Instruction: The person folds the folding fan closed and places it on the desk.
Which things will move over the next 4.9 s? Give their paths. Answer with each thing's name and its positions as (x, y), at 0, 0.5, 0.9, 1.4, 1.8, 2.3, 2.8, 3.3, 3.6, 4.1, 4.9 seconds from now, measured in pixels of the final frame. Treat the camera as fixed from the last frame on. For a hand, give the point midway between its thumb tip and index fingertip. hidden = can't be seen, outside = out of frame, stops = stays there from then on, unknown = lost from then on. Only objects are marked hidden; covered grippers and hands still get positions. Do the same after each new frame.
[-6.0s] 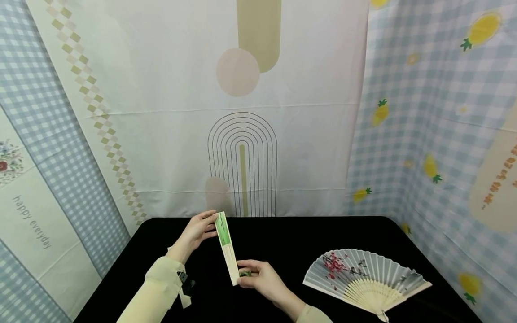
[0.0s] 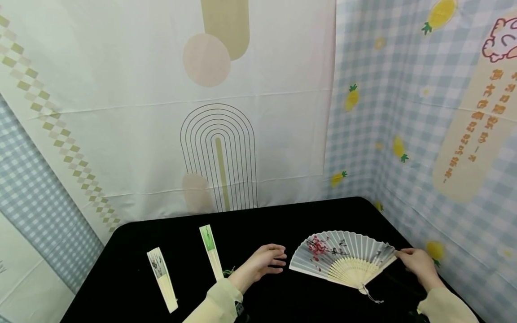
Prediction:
gray folding fan with red blossoms: (346, 258) (347, 258) (348, 260) (347, 255) (347, 242) (343, 221) (339, 200) (337, 188) (334, 189) (334, 187) (328, 184)
left hand: (285, 250) (289, 253) (292, 256) (294, 258) (294, 252) (285, 231) (273, 212) (260, 198) (256, 197) (256, 196) (248, 196)
right hand: (397, 253) (395, 252) (397, 253) (400, 244) (407, 237) (403, 218) (410, 200) (415, 198) (410, 195) (367, 205) (333, 215)

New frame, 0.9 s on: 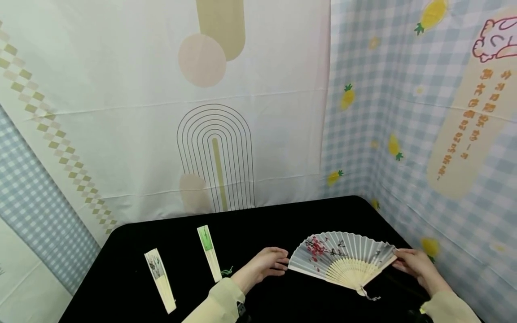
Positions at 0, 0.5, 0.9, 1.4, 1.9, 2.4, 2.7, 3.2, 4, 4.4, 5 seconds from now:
gray folding fan with red blossoms: (345, 258) (343, 253) (343, 240) (339, 220) (335, 198) (332, 186) (329, 188) (329, 185) (323, 183) (322, 184) (319, 189)
left hand: (289, 255) (292, 257) (291, 251) (282, 230) (270, 211) (257, 197) (253, 197) (252, 196) (245, 196) stops
right hand: (394, 252) (396, 242) (403, 235) (399, 216) (405, 199) (409, 196) (404, 193) (362, 204) (329, 214) (328, 215) (324, 220)

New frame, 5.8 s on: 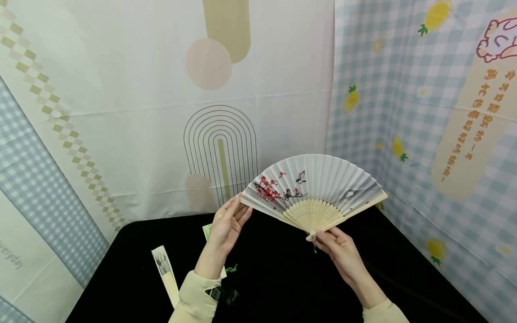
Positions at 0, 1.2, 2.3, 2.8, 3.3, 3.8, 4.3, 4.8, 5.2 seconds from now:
gray folding fan with red blossoms: (313, 196) (310, 208) (306, 213) (305, 215) (303, 217) (300, 219) (296, 223) (292, 224) (290, 226)
left hand: (244, 194) (248, 200) (251, 204) (252, 205) (255, 207) (257, 209) (258, 210) stops
right hand: (317, 226) (313, 238) (312, 240) (311, 242) (311, 242) (311, 244) (309, 248) (306, 253) (304, 256)

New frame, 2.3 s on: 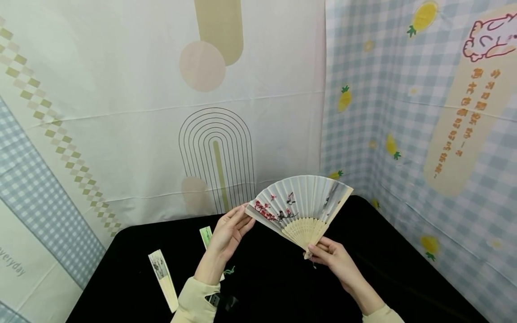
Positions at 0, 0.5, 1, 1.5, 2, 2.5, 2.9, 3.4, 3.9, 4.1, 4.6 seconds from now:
gray folding fan with red blossoms: (302, 213) (301, 215) (300, 217) (297, 219) (292, 223) (289, 225) (287, 226) (286, 229) (281, 232) (280, 231) (277, 234)
left hand: (248, 205) (249, 207) (252, 208) (253, 210) (255, 211) stops
right hand: (309, 240) (308, 241) (308, 242) (308, 244) (306, 248) (303, 253) (301, 256) (300, 258) (296, 261) (294, 262) (292, 261)

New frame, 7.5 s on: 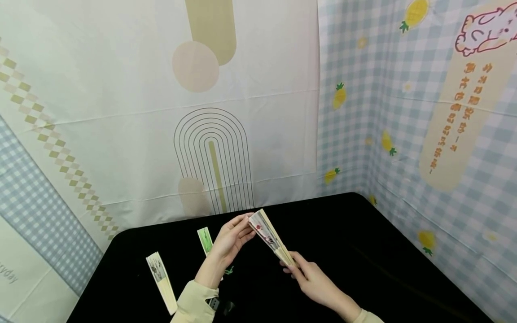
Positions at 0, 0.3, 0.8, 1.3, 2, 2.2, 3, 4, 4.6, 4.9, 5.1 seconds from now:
gray folding fan with red blossoms: (272, 240) (272, 241) (269, 244) (274, 241) (270, 223) (268, 226) (265, 232) (266, 236) stops
left hand: (253, 216) (253, 216) (252, 215) (258, 210) (264, 201) (264, 204) (262, 215) (264, 227) stops
right hand: (285, 260) (284, 261) (281, 265) (281, 255) (276, 233) (274, 234) (272, 242) stops

